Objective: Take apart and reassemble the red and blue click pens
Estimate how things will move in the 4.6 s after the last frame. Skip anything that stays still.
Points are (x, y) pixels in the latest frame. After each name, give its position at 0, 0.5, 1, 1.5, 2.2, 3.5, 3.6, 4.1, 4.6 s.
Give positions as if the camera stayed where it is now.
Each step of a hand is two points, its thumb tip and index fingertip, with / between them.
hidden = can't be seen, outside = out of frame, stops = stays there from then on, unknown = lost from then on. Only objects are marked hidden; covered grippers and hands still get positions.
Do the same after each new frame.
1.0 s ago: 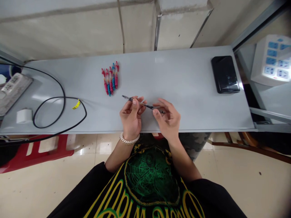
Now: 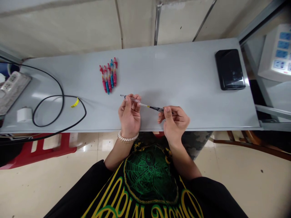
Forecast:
black click pen: (148, 107) (145, 103) (147, 103) (144, 103) (143, 103) (118, 84) (116, 83) (106, 80) (94, 73)
left hand: (128, 94)/(132, 96) (134, 95)/(134, 96) (144, 99)/(143, 98) (140, 96)/(140, 98) (139, 98)/(140, 98) (84, 70)/(103, 84) (80, 69)/(101, 84) (68, 65)/(94, 79) (103, 65)/(90, 63)
right hand: (165, 106)/(163, 111) (157, 110)/(160, 110) (158, 109)/(159, 104) (160, 110)/(157, 112) (155, 112)/(155, 112) (160, 110)/(160, 114) stops

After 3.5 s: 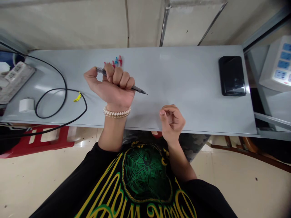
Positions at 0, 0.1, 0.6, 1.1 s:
black click pen: (122, 82) (120, 81) (110, 77) (99, 70)
left hand: (90, 65)/(107, 81) (86, 64)/(105, 81) (74, 60)/(99, 75) (108, 62)/(96, 60)

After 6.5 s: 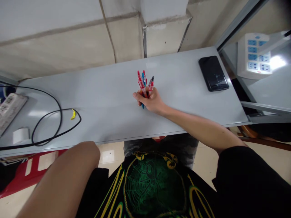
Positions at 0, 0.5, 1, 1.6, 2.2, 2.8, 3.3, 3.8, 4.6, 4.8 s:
black click pen: (150, 88) hidden hidden hidden (141, 76) hidden hidden hidden (141, 85) (141, 85)
bunch of red and blue click pens: (144, 88) (140, 87) (138, 94) (138, 86) (139, 80) (139, 84) (137, 83) (138, 88) (139, 86) (139, 86)

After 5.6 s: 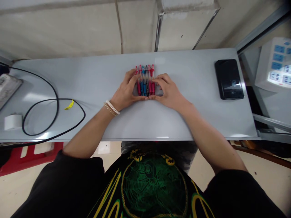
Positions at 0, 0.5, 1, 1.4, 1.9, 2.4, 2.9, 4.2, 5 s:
red click pen: (153, 81) (155, 80) (139, 83) (137, 82) (138, 84) (139, 82) (139, 82) (136, 87) (142, 81)
left hand: (147, 102)/(143, 75) (149, 98)/(143, 77) (140, 74)/(139, 73) (138, 75)/(134, 80) (137, 73)/(134, 80) (137, 71)/(133, 79) (137, 73)/(135, 79) (124, 61)/(130, 70) (126, 68)/(128, 69)
right hand: (147, 99)/(148, 82) (151, 94)/(154, 91) (149, 92)/(150, 87) (150, 87)/(145, 89) (149, 89)/(144, 86) (150, 88)/(146, 84) (149, 88)/(149, 83) (143, 105)/(140, 96) (145, 94)/(146, 92)

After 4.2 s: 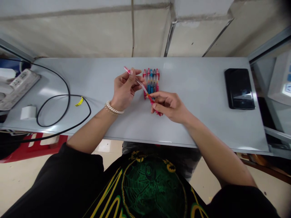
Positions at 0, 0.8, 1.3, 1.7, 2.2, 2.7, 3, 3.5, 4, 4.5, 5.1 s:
red click pen: (144, 89) (149, 84) (149, 87) (148, 86) (150, 87) (149, 89) (149, 88) (148, 87) (146, 86) stops
left hand: (135, 64)/(140, 73) (135, 71)/(137, 72) (136, 75)/(136, 72) (137, 73)/(132, 75) (140, 73)/(132, 78) (147, 80)/(137, 84) (149, 80)/(139, 85) (146, 77)/(136, 83) (146, 77)/(135, 84) (145, 77)/(136, 85) (147, 78)/(136, 86)
right hand: (149, 107)/(146, 99) (152, 96)/(153, 95) (150, 98)/(152, 96) (150, 98)/(151, 97) (156, 95)/(154, 93) (157, 96)/(154, 94) (158, 94)/(155, 93) (154, 97)/(157, 93) (154, 96)/(156, 95) (156, 94)/(157, 96) (155, 93)/(157, 104)

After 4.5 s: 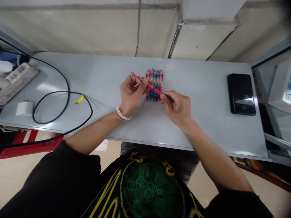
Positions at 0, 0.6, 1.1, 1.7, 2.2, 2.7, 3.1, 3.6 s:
red click pen: (148, 85) (149, 86) (148, 84) (141, 83) (121, 83) (120, 80) stops
red click pen: (161, 84) (161, 84) (161, 84) (161, 84) (161, 84) (161, 85) (165, 84) (150, 83)
left hand: (150, 78)/(139, 85) (152, 79)/(139, 86) (150, 80)/(137, 63) (140, 69)/(136, 65) (107, 55)/(110, 69) unknown
right hand: (160, 95)/(160, 97) (159, 95)/(160, 106) (157, 94)/(153, 106) (169, 85)/(163, 93) (169, 84)/(164, 94) (161, 96)/(158, 95) (164, 96)/(164, 96) (160, 91)/(157, 92)

